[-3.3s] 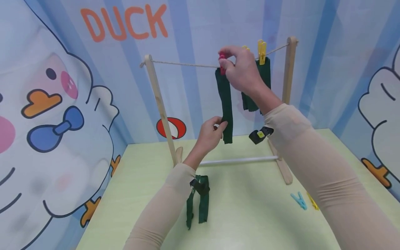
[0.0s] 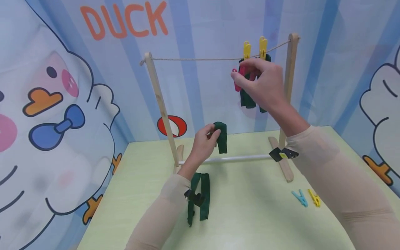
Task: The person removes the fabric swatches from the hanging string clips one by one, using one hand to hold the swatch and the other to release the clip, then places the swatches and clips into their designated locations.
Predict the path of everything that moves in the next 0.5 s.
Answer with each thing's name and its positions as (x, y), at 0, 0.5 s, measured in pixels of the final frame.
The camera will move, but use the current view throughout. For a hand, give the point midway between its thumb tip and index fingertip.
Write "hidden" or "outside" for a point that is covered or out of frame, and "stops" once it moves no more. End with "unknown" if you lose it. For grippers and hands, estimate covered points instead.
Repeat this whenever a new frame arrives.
red clothespin: (238, 78) (259, 98)
right hand: (233, 74) (252, 96)

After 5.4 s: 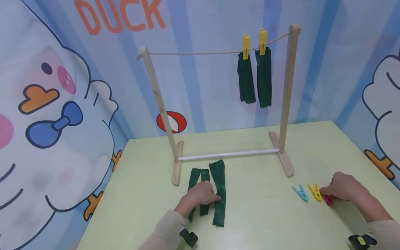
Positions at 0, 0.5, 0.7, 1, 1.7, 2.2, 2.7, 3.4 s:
left hand: (214, 196) (214, 195) (213, 191) (212, 178) (210, 153) (212, 142) (217, 129) (221, 119)

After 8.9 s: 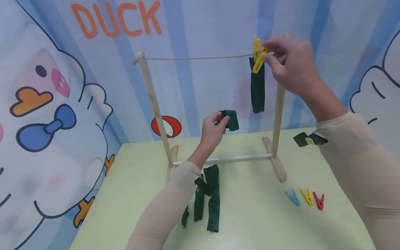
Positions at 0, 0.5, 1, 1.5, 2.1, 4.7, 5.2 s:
yellow clothespin: hidden (278, 84) (287, 110) (308, 138) (317, 173) (333, 202) (332, 201)
folded green fabric swatch: hidden (227, 126) (227, 133) (230, 144) (228, 155) (231, 191) (231, 191)

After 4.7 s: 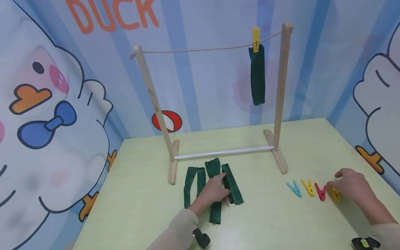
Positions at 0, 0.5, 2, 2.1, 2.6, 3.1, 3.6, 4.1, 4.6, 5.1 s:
left hand: (224, 176) (224, 177) (221, 159) (221, 158) (223, 143) (228, 129) (229, 116) (232, 107) (233, 102) unknown
right hand: (323, 177) (323, 177) (315, 154) (312, 149) (298, 126) (286, 104) (276, 85) (272, 70) (265, 54) unknown

